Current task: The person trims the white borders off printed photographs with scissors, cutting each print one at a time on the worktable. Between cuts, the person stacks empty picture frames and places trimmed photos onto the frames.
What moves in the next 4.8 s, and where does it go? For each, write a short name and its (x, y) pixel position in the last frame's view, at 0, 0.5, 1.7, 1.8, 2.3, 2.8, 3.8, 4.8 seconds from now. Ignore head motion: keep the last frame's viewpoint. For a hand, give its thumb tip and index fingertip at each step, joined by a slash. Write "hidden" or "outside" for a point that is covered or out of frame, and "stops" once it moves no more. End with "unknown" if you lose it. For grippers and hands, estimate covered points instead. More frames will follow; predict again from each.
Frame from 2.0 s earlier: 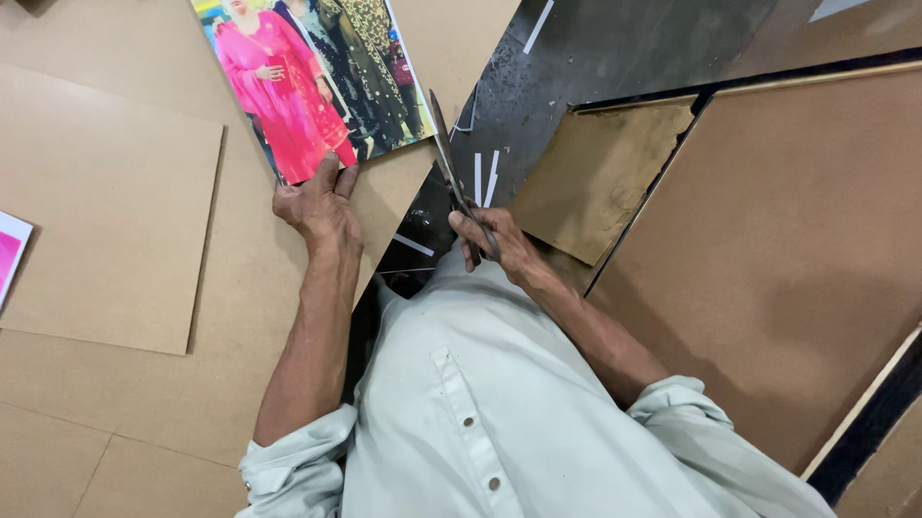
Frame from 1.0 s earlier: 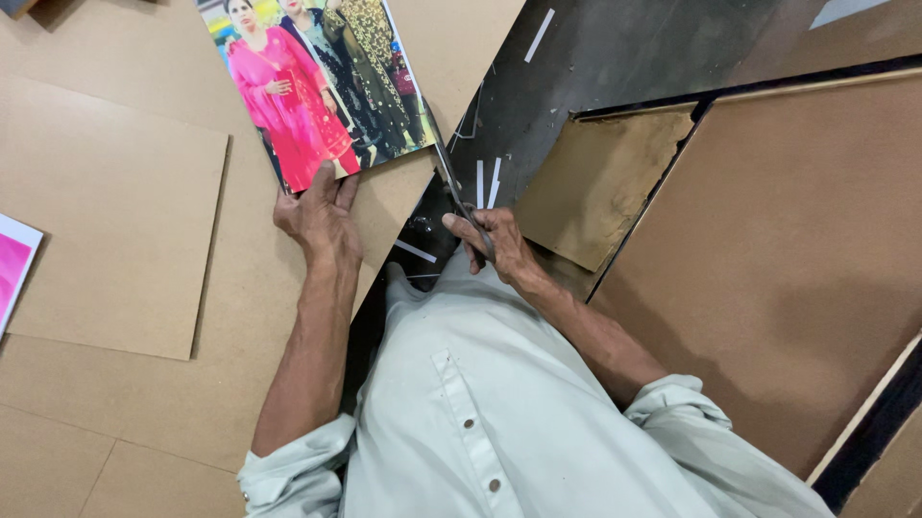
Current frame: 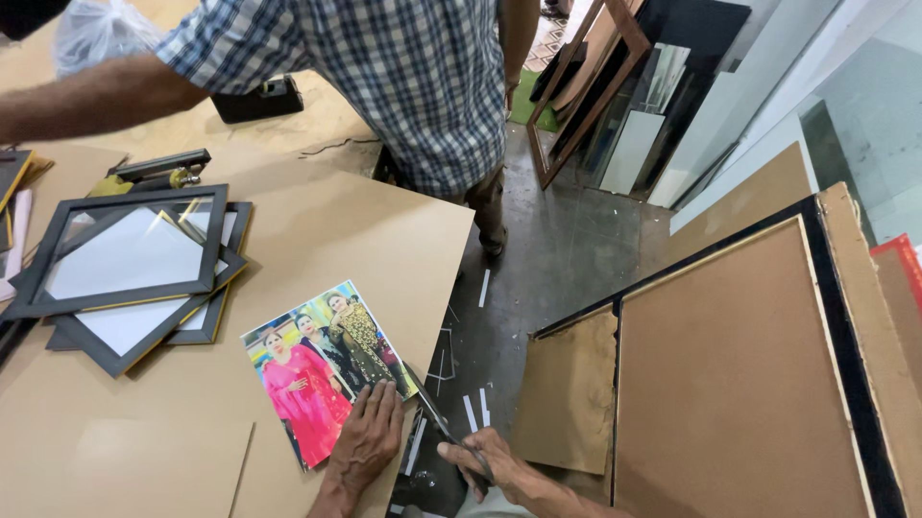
large metal scissors: (445, 429) (441, 394) (438, 391) (440, 392) (451, 388) (457, 378) (372, 261) (367, 269)
photo of three women: (329, 371) (335, 342) (352, 357) (355, 360) (374, 367) (391, 376) (333, 370) (164, 231)
left hand: (388, 416)/(392, 390) (400, 394)/(400, 376) (410, 408)/(411, 388) (416, 411)/(416, 392) (435, 422)/(436, 401) (453, 433)/(452, 411) (338, 423)/(324, 417) (329, 422)/(304, 421)
right hand: (440, 448)/(470, 474) (442, 415)/(466, 437) (435, 414)/(451, 429) (437, 411)/(450, 426) (452, 405)/(459, 418) (455, 391)/(455, 406) (380, 287)/(378, 267) (227, 214)/(219, 195)

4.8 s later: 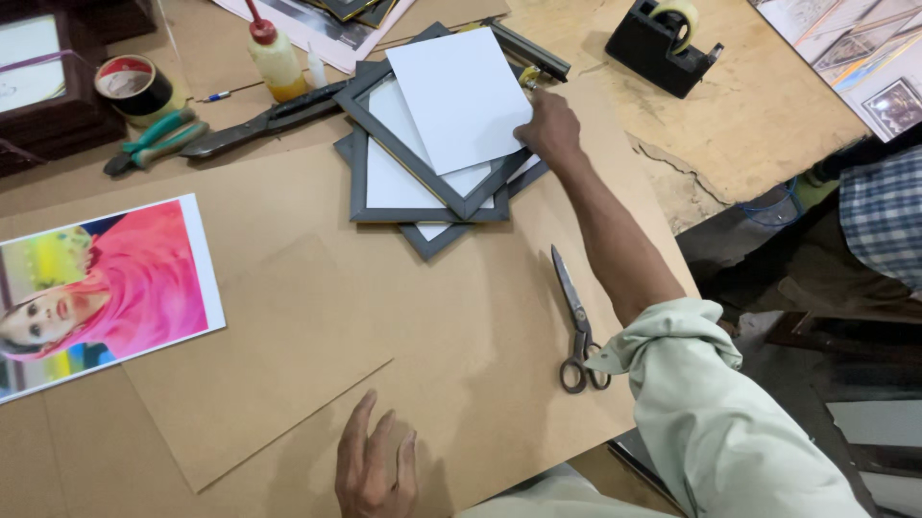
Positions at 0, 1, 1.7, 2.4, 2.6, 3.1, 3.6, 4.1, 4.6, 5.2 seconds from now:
large metal scissors: (581, 319) (581, 319) (581, 319) (581, 319) (581, 319) (581, 319) (581, 319) (594, 323) (600, 365) (528, 488)
photo of three women: (461, 98) (441, 115) (440, 113) (441, 114) (439, 110) (441, 111) (441, 98) (479, 95) (390, 326) (427, 331)
left hand: (407, 435)/(390, 412) (408, 441)/(391, 427) (394, 456)/(379, 442) (476, 246)/(450, 201) (482, 189)/(443, 143) (485, 196)/(436, 148) (457, 162)/(449, 152) (421, 129)/(412, 126) (328, 385)/(327, 389) (372, 381)/(358, 354)
right hand: (520, 130)/(533, 105) (464, 167)/(450, 137) (466, 142)/(484, 107) (507, 167)/(534, 121) (504, 164)/(533, 116) (510, 172)/(519, 133) (542, 198)/(569, 157) (580, 364)/(599, 344) (591, 411)/(607, 404) outside

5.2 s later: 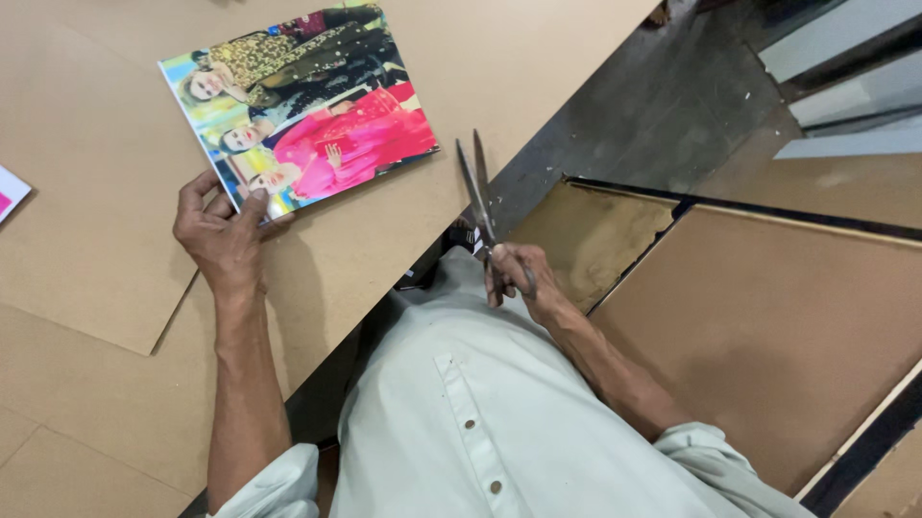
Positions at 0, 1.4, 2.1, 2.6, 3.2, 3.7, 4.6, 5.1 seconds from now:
large metal scissors: (484, 223) (459, 216) (459, 209) (458, 207) (458, 206) (463, 205) (470, 200) (480, 159)
photo of three women: (298, 112) (310, 106) (316, 117) (321, 127) (331, 143) (347, 159) (366, 188) (350, 204)
left hand: (258, 189)/(225, 170) (299, 181)/(250, 165) (417, 180)/(420, 161) (426, 189)/(427, 172) (429, 207)/(433, 187) (438, 224)/(442, 203) (454, 255)/(459, 232) (426, 237)/(429, 211)
right hand: (499, 251)/(497, 279) (456, 244)/(479, 266) (458, 240)/(477, 262) (460, 237)/(472, 260) (457, 238)/(476, 259) (458, 239)/(475, 254) (468, 223)/(476, 238) (472, 190)/(487, 204)

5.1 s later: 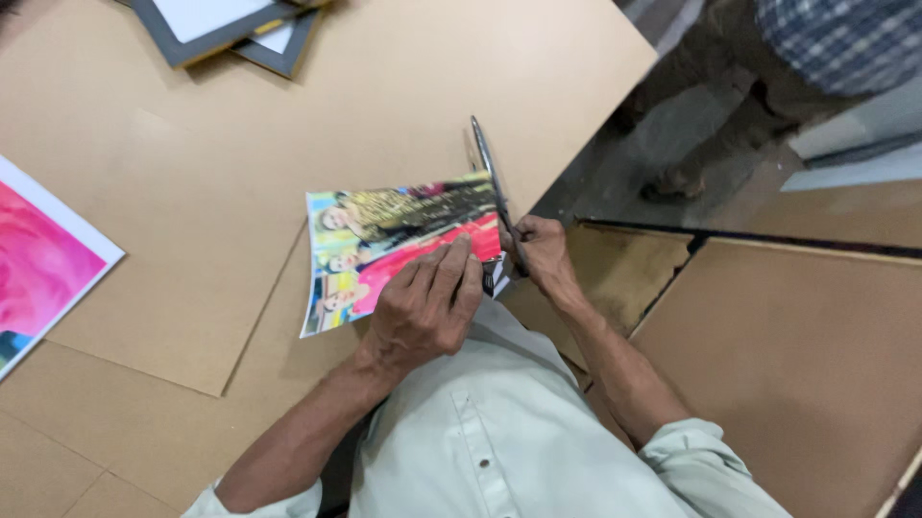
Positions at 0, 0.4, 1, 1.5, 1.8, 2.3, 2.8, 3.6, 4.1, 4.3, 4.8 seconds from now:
large metal scissors: (501, 206) (500, 60) (489, 57) (490, 57) (497, 52) (503, 45) (492, 56) (494, 54) (486, 63) stops
photo of three women: (401, 248) (272, 22) outside outside outside stops
photo of woman in pink headscarf: (36, 259) (36, 259) (36, 259) (36, 259) (36, 259) (36, 259) outside outside (9, 232) (32, 214) (13, 186)
left hand: (465, 275)/(468, 251) outside outside outside (306, 25)/outside (20, 338)/outside outside outside outside (2, 318)/outside outside
right hand: (496, 234)/(511, 247) (515, 102)/(529, 84) (510, 118)/(515, 86) (512, 120)/(516, 89) (516, 106)/(530, 76) (514, 94)/(528, 78) (494, 102)/(514, 74) (503, 97)/(520, 77) (22, 203)/outside outside outside

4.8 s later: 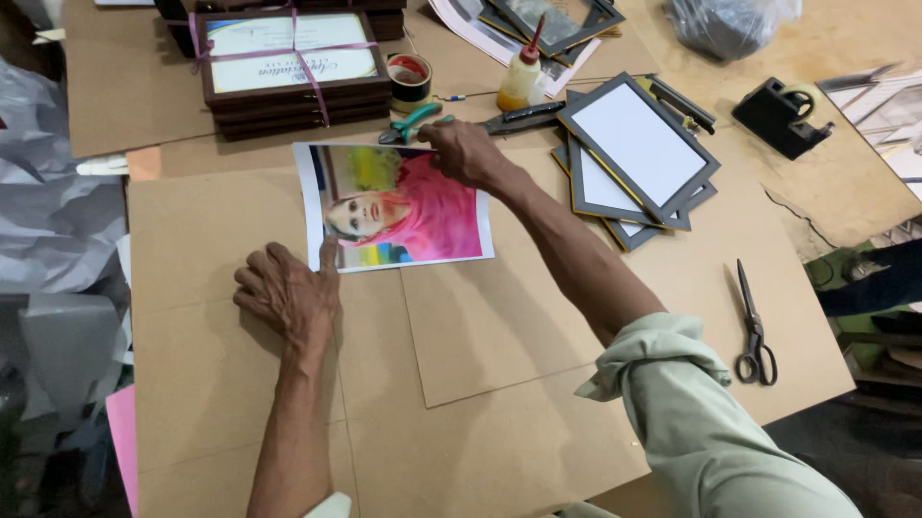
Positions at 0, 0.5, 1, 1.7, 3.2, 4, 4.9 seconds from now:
large metal scissors: (753, 324) (753, 324) (753, 324) (753, 324) (755, 332) (761, 435) (704, 464)
photo of woman in pink headscarf: (395, 203) (490, 186) (497, 310) (634, 326) (611, 365) (619, 357) (630, 329)
photo of baby in red: hidden hidden (431, 327) (418, 298) (461, 341) stops
left hand: (335, 246)/(288, 266) (425, 261)/(418, 252) (440, 327)/(443, 330) (374, 309)/(377, 308) (619, 458)/(628, 431) (655, 428)/(662, 412) (657, 402)/(665, 385)
right hand: (433, 158)/(422, 133) (596, 208)/(600, 198) (580, 328)/(579, 318) (691, 369)/(698, 362) (736, 354)/(746, 349) (738, 460)/(735, 461) (691, 491)/(679, 517)

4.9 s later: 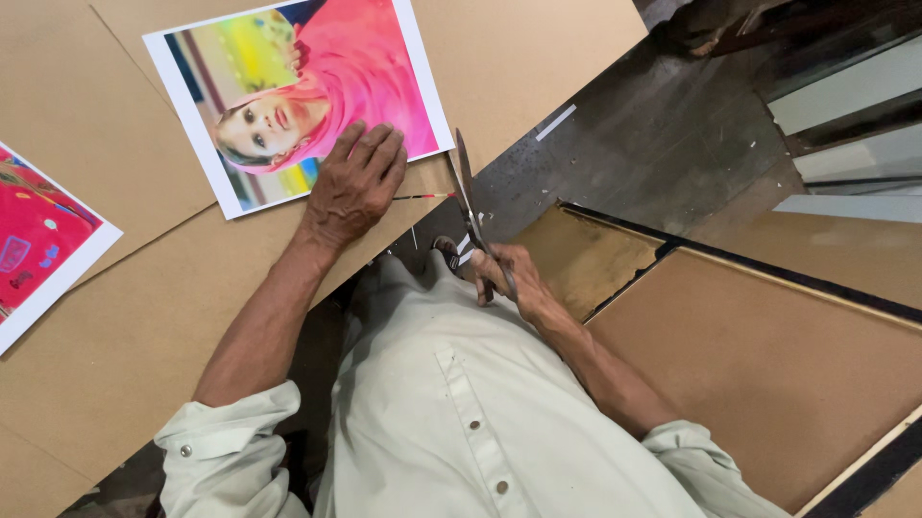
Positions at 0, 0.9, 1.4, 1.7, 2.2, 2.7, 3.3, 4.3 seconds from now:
large metal scissors: (471, 220) (460, 202) (458, 206) (457, 203) (461, 204) (466, 200) (470, 188) (583, 166)
photo of woman in pink headscarf: (300, 94) (300, 94) (300, 95) (310, 117) (324, 139) (340, 158) (348, 168) (351, 194)
left hand: (393, 175)/(398, 147) (400, 168)/(404, 143) (402, 172)/(403, 147) (400, 189)/(405, 167) (415, 210)/(415, 186) (420, 233)/(426, 209) (430, 246)/(436, 221) (418, 221)/(428, 167)
right hand: (473, 252)/(480, 277) (455, 233)/(450, 247) (451, 239)/(471, 268) (450, 236)/(467, 264) (452, 238)/(468, 265) (453, 236)/(458, 253) (451, 222)/(461, 239) (551, 198)/(557, 222)

